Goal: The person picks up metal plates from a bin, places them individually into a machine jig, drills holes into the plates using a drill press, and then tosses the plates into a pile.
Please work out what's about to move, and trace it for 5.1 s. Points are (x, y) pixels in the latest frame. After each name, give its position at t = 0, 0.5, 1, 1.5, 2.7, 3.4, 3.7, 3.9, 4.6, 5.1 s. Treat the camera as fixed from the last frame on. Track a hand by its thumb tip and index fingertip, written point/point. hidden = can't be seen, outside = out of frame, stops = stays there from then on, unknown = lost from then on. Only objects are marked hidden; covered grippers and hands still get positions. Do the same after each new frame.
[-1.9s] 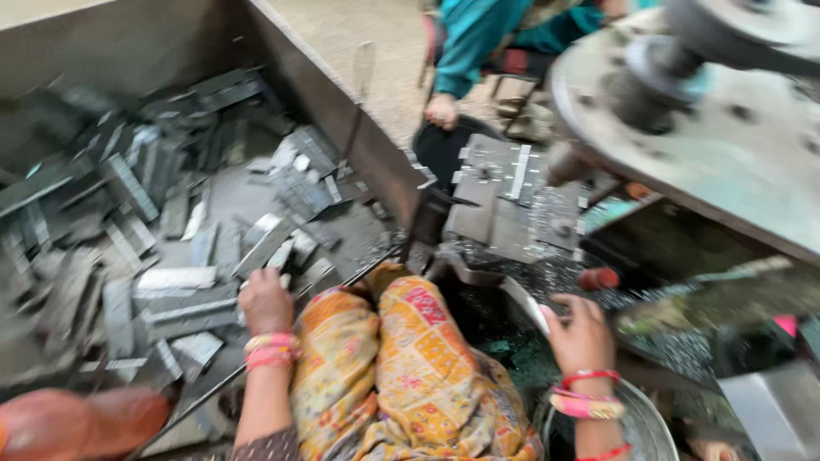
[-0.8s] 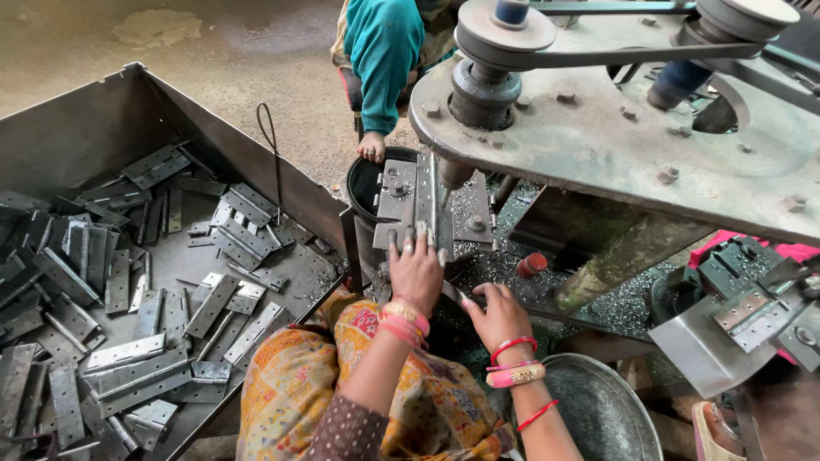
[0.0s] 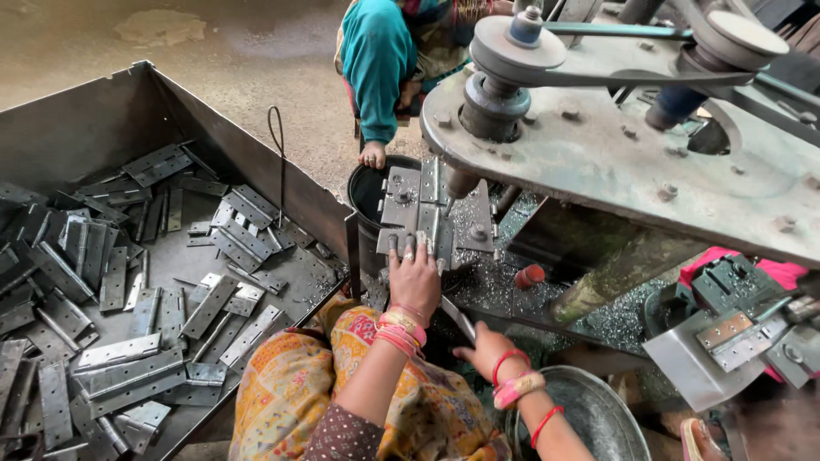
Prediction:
steel hinge plate: (434, 230) (434, 219) (437, 207) (434, 193) (410, 231) (438, 229) (436, 227) (435, 210) (433, 203) (438, 194)
left hand: (433, 262)/(428, 251) (432, 259)/(427, 247) (435, 241)/(432, 235) (428, 222)/(426, 215) (435, 250)/(436, 234) (435, 258)/(431, 246) (433, 257)/(428, 249) (433, 240)/(428, 230) (432, 238)/(429, 231) (431, 229)/(430, 226)
right hand: (458, 348)/(480, 332) (455, 368)/(477, 358) (456, 354)/(477, 347) (453, 353)/(476, 349) (493, 288)/(505, 279) (459, 346)/(485, 332) (460, 351)/(483, 334) (460, 335)/(482, 321) (455, 353)/(477, 343) (458, 344)/(482, 333)

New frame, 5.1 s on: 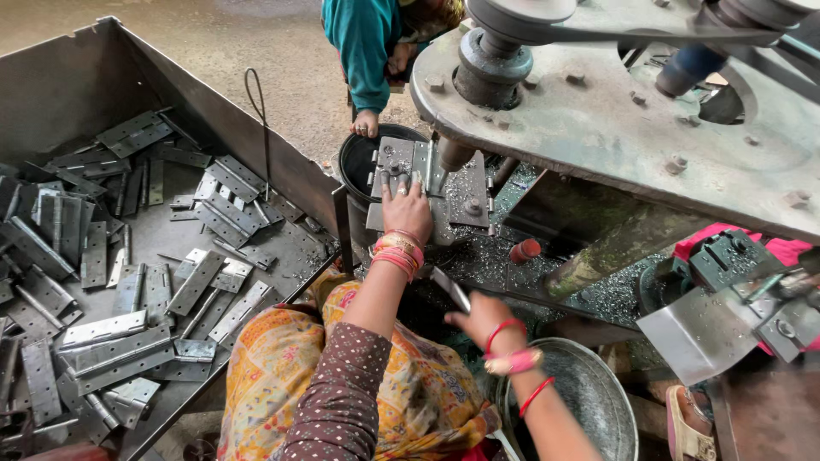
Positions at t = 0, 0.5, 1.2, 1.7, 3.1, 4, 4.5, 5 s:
metal drill press lever: (450, 288) (458, 284) (458, 281) (451, 281) (450, 282) (445, 308) (445, 302) (447, 284)
steel hinge plate: (196, 282) (196, 282) (194, 267) (316, 229) (421, 214) (421, 198) (421, 182) (423, 168)
left hand: (422, 206)/(421, 202) (362, 242)/(359, 225) (197, 284)/(186, 267) (317, 231)/(306, 211) (424, 244)/(419, 236) (421, 226)/(416, 220) (421, 211)/(420, 207) (420, 204)/(417, 200)
right hand: (449, 323)/(473, 311) (470, 305)/(488, 303) (481, 297)/(496, 291) (463, 296)/(479, 291) (452, 313)/(475, 302) (446, 338)/(468, 331) (444, 327)/(466, 319) (450, 315)/(473, 310)

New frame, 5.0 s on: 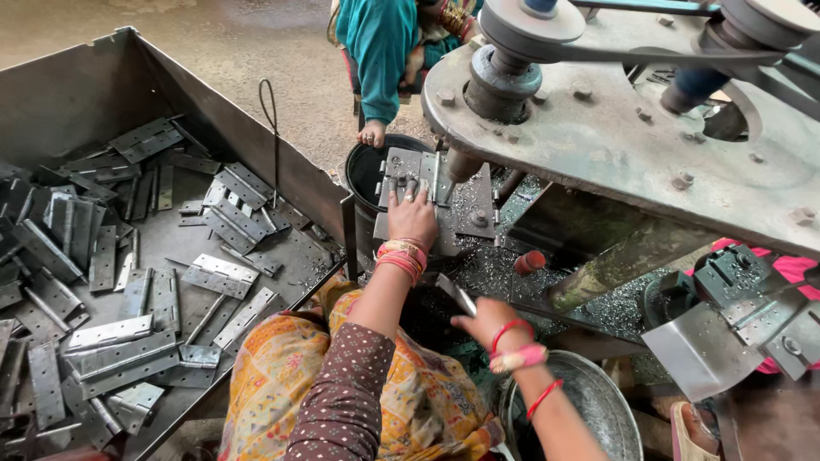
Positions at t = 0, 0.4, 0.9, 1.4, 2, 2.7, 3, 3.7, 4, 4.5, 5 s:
metal drill press lever: (455, 293) (455, 298) (470, 301) (470, 301) (459, 302) (451, 318) (460, 291) (456, 291) (459, 317) (454, 289) (459, 288)
steel hinge plate: (434, 178) (433, 177) (453, 258) (431, 219) (439, 217) (432, 206) (439, 194) (436, 177) stops
steel hinge plate: (219, 275) (219, 275) (219, 275) (219, 275) (219, 275) (219, 275) (219, 275) (219, 275) (219, 275) (217, 260) (246, 263)
left hand: (430, 213)/(426, 209) (425, 212)/(424, 211) (441, 271)/(444, 260) (443, 238)/(429, 218) (440, 247)/(431, 234) (432, 234)/(425, 222) (434, 235)/(432, 227) (430, 218)/(428, 210) (434, 230)/(431, 229) (251, 258)/(209, 240) (257, 259)/(208, 245)
right hand: (456, 325)/(479, 320) (455, 315)/(479, 308) (485, 274)/(510, 263) (480, 276)/(505, 266) (458, 324)/(483, 299) (453, 345)/(474, 335) (457, 325)/(480, 316) (455, 322)/(477, 314) (458, 349)/(480, 344) (480, 303)/(495, 287) (492, 305)/(505, 291)

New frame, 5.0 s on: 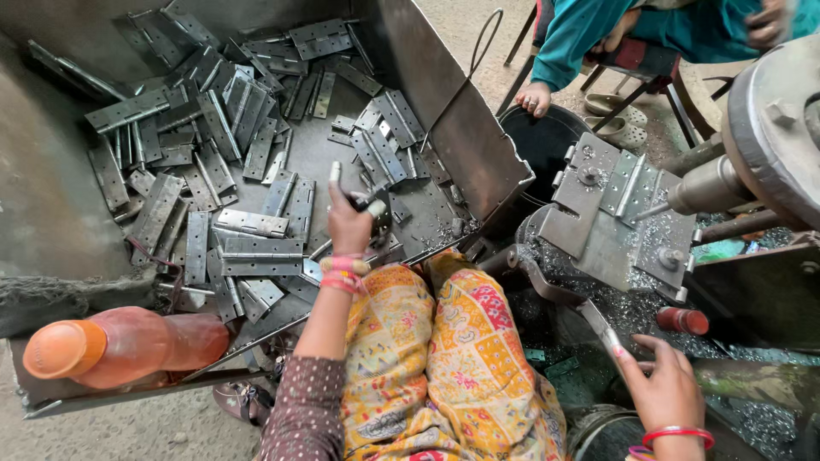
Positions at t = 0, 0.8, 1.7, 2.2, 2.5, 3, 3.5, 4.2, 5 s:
metal drill press lever: (597, 324) (594, 327) (596, 323) (589, 330) (588, 336) (575, 340) (572, 316) (564, 333) (560, 338)
steel hinge plate: (374, 211) (380, 217) (377, 226) (629, 296) (629, 268) (625, 254) (617, 255) (623, 229) (632, 214)
left hand: (379, 208)/(338, 178) (371, 226)/(381, 205) (364, 227)/(377, 209) (574, 318)/(585, 311) (581, 298)/(594, 269) (574, 280)/(571, 263) (570, 272)/(568, 259) (587, 249)/(578, 233) (581, 253)/(578, 241)
right hand: (622, 354)/(640, 342) (615, 349)/(632, 340) (611, 348)/(626, 339) (597, 350)/(613, 342) (593, 349)/(608, 340) (565, 364)/(595, 349) (560, 350)/(588, 343) (553, 369)/(580, 358) (543, 376)/(568, 372)

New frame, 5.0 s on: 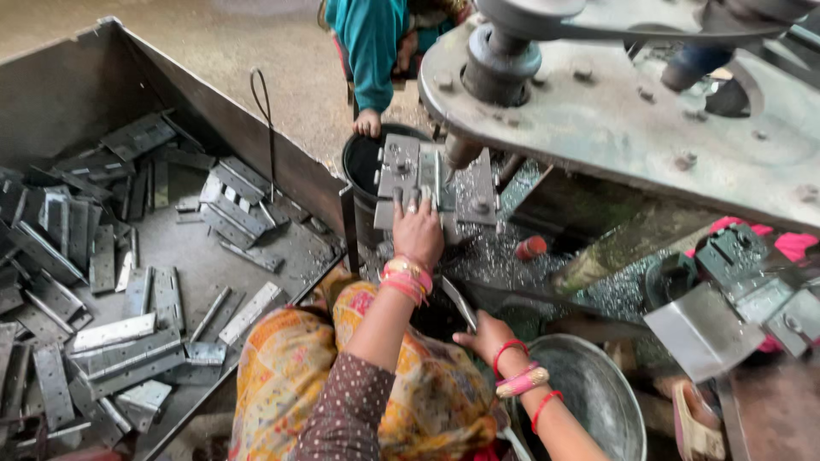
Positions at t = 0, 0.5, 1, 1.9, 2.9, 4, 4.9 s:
metal drill press lever: (457, 302) (454, 303) (478, 287) (469, 289) (458, 292) (460, 284) (473, 274)
steel hinge plate: (436, 179) (434, 162) (451, 231) (432, 221) (433, 186) (437, 167) (442, 162)
steel hinge plate: (197, 361) (197, 361) (197, 361) (197, 361) (197, 361) (197, 361) (161, 363)
left hand: (434, 225)/(431, 216) (425, 198)/(424, 193) (443, 263)/(442, 241) (442, 248)/(421, 229) (434, 216)/(425, 202) (432, 212)/(428, 206) (178, 330)/(169, 315)
right hand: (454, 339)/(475, 328) (454, 334)/(475, 329) (479, 269)/(502, 256) (491, 265)/(496, 264) (459, 323)/(478, 307) (459, 315)/(485, 308) (495, 287)/(512, 278)

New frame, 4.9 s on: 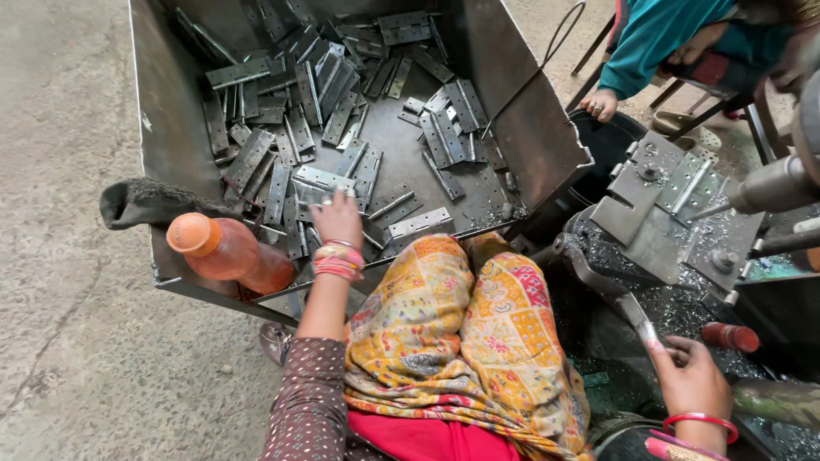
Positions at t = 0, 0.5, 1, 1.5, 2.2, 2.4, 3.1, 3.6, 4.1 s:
metal drill press lever: (633, 315) (634, 311) (622, 322) (618, 322) (622, 321) (617, 319) stops
steel hinge plate: (344, 225) (327, 218) (492, 174) (618, 149) (693, 258) (693, 241) (690, 224) (696, 215) (697, 210)
left hand: (350, 206)/(348, 191) (337, 211)/(340, 206) (476, 184)/(478, 182) (552, 166)/(547, 140) (623, 282)/(621, 257) (632, 255)/(624, 238) (624, 248)/(622, 230) stops
right hand: (650, 341)/(672, 345) (649, 339)/(664, 342) (625, 343)/(642, 348) (615, 340)/(633, 344) (600, 340)/(626, 352) (599, 340)/(624, 352) (598, 335)/(625, 353) (595, 340)/(621, 352) (593, 343)/(621, 352)

